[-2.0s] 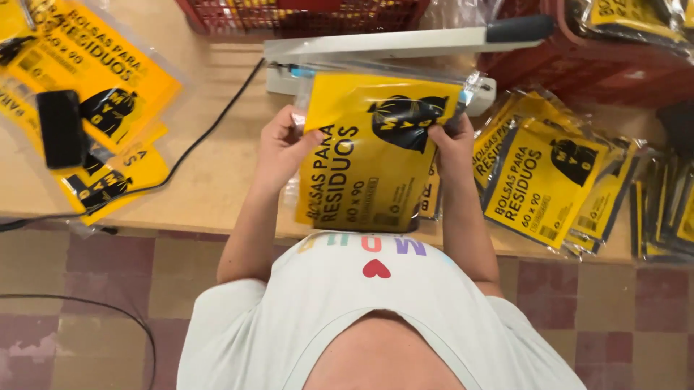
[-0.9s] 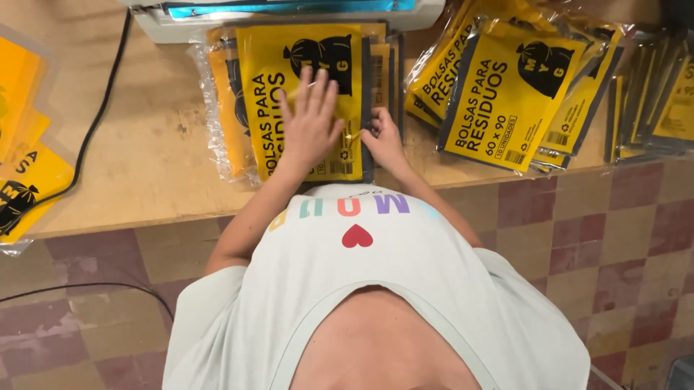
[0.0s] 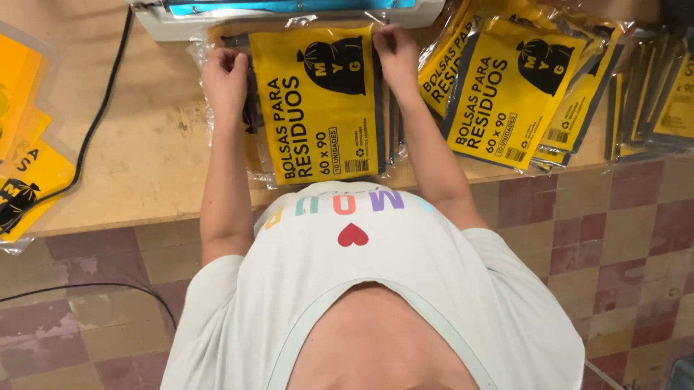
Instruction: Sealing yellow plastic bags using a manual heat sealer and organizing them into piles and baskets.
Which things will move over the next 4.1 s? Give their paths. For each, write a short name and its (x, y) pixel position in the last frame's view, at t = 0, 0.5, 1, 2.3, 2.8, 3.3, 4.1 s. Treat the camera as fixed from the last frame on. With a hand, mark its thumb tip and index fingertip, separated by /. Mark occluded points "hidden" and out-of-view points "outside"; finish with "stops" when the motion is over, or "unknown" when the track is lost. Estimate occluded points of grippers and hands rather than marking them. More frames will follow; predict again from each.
yellow 60x90 trash bag pack: (317, 103) (311, 81) (313, 87) (314, 93) (306, 74) (304, 84) (385, 112)
left hand: (240, 57)/(239, 59) (227, 24)/(234, 29) (223, 28)/(230, 30) (273, 57)/(258, 71) (260, 49)/(256, 61) (272, 90)/(274, 98) (370, 117)/(359, 126)
right hand: (377, 37)/(378, 36) outside unknown

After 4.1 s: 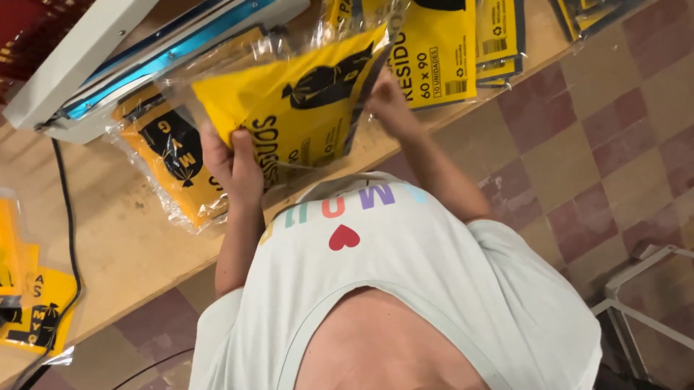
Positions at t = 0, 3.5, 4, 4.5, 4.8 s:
yellow 60x90 trash bag pack: (298, 108) (379, 10) stops
left hand: (238, 131)/(241, 142) outside outside outside outside

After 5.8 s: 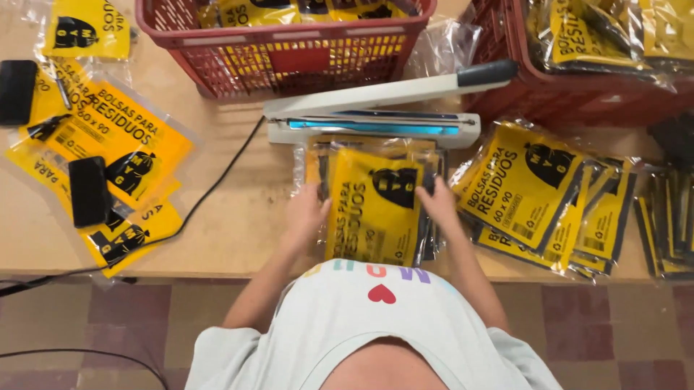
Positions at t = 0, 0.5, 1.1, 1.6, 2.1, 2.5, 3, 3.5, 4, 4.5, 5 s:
white heat sealer lever with black grip: (390, 90) (390, 90) (390, 90) (390, 90) (390, 90) (390, 90) (380, 100) (366, 118) stops
yellow 60x90 trash bag pack: (375, 206) (379, 212) (365, 213) (370, 211) (366, 203) (367, 181) (366, 181) (368, 185) stops
left hand: (333, 202)/(321, 192) (388, 229)/(390, 194) (373, 171)/(370, 139) (332, 162)/(331, 159) (312, 161)/(314, 168) (315, 129)/(317, 139) (312, 130)/(317, 138) (322, 131)/(322, 140) (346, 162)/(332, 169) (357, 160)/(333, 161) (358, 158)/(333, 158)
right hand: (410, 192)/(423, 188) (416, 178)/(430, 167) (401, 157)/(399, 155) (428, 150)/(428, 147) (417, 147)/(413, 148) (419, 127)/(425, 127) (383, 76)/(397, 85) (376, 101)/(397, 112) (376, 110)/(397, 112) stops

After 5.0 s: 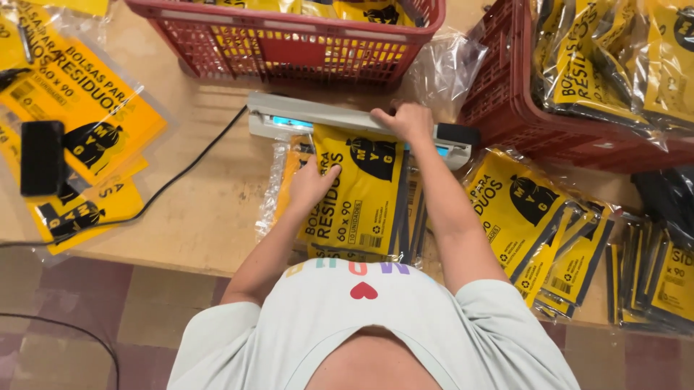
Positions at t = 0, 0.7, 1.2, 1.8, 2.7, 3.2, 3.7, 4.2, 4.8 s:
white heat sealer lever with black grip: (363, 119) (377, 117) (377, 117) (377, 117) (377, 117) (377, 117) (380, 115) (368, 123) (369, 126)
yellow 60x90 trash bag pack: (356, 190) (360, 196) (353, 224) (341, 233) (518, 225) stops
yellow 60x90 trash bag pack: (352, 256) (352, 256) (352, 256) (352, 256) (355, 220) (357, 190) stops
left hand: (344, 166)/(319, 160) (339, 201)/(338, 195) (326, 212)/(328, 213) (324, 206)/(316, 204) (305, 179)/(304, 181) (309, 132)/(308, 138) (311, 132)/(310, 136) (329, 146)/(321, 149) (349, 167)/(326, 166)
right hand: (371, 118)/(393, 125) (360, 141)/(378, 150) (364, 215)/(372, 219) (413, 241)/(419, 234) (410, 179)/(410, 181) (420, 146)/(420, 151) (378, 94)/(396, 110) (371, 117)/(389, 128) (370, 118)/(390, 126)

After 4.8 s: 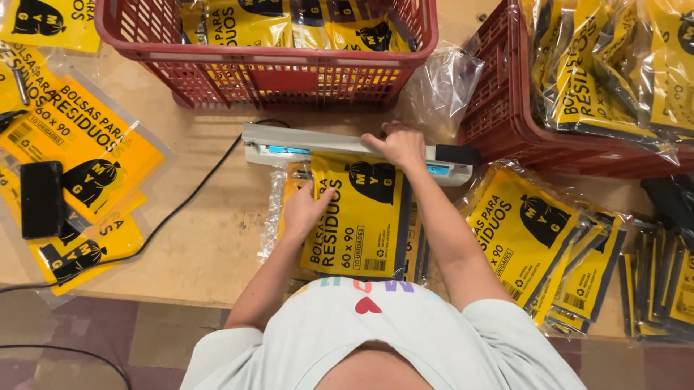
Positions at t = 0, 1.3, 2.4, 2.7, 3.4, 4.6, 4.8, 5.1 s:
white heat sealer lever with black grip: (360, 145) (370, 135) stops
yellow 60x90 trash bag pack: (355, 214) (348, 265) (427, 261) (528, 249) (524, 217) stops
yellow 60x90 trash bag pack: hidden hidden hidden hidden (211, 30) (224, 36) (227, 38) (295, 34)
left hand: (341, 190)/(319, 188) (326, 230)/(331, 230) (361, 229)/(359, 232) (329, 209)/(331, 219) (273, 73)/(250, 33) (247, 36)/(252, 43) stops
right hand: (360, 137)/(382, 142) (349, 225)/(360, 226) (495, 269)/(497, 278) (595, 272)/(598, 266) (367, 171)/(363, 170) (254, 41)/(258, 34) (256, 43)/(252, 35) (327, 26)/(338, 15)

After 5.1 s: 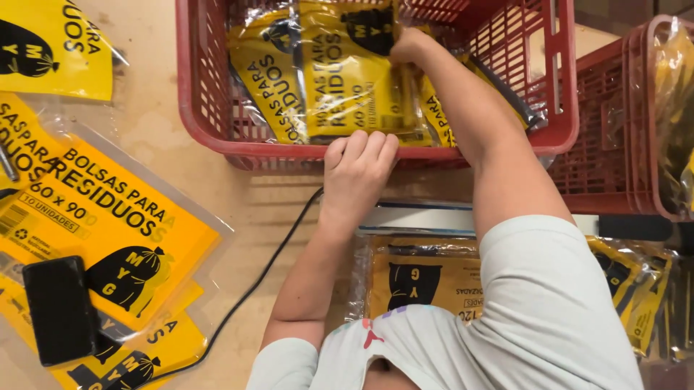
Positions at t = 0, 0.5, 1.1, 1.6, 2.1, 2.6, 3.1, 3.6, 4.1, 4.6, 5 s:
white heat sealer lever with black grip: (461, 221) (461, 221) (461, 221) (461, 221) (461, 221) (461, 221) (461, 221) (461, 221) (461, 221) (476, 210) (448, 217)
yellow 60x90 trash bag pack: (352, 70) (347, 58) (327, 57) (331, 25) outside (440, 354) (433, 321) (435, 312) (437, 284) (432, 276) (424, 277)
yellow 60x90 trash bag pack: hidden hidden hidden hidden outside (431, 356) (427, 358) (423, 360) stops
left hand: (384, 137)/(386, 145) (387, 131)/(380, 135) (386, 134)/(378, 136) (393, 159)/(383, 133) (383, 382)/(304, 301) (394, 351)/(374, 324) (394, 306)/(385, 303) (399, 288)/(401, 293) (394, 242)/(394, 241) (398, 238)/(396, 240) (384, 233)/(378, 250)
right hand: (391, 62)/(400, 47) (367, 43)/(396, 35) (360, 47)/(374, 34) outside outside (509, 349)/(522, 334) (484, 290)/(509, 275) (495, 279)/(490, 267) (500, 236)/(502, 239) (473, 185)/(491, 195) (469, 199)/(465, 193)

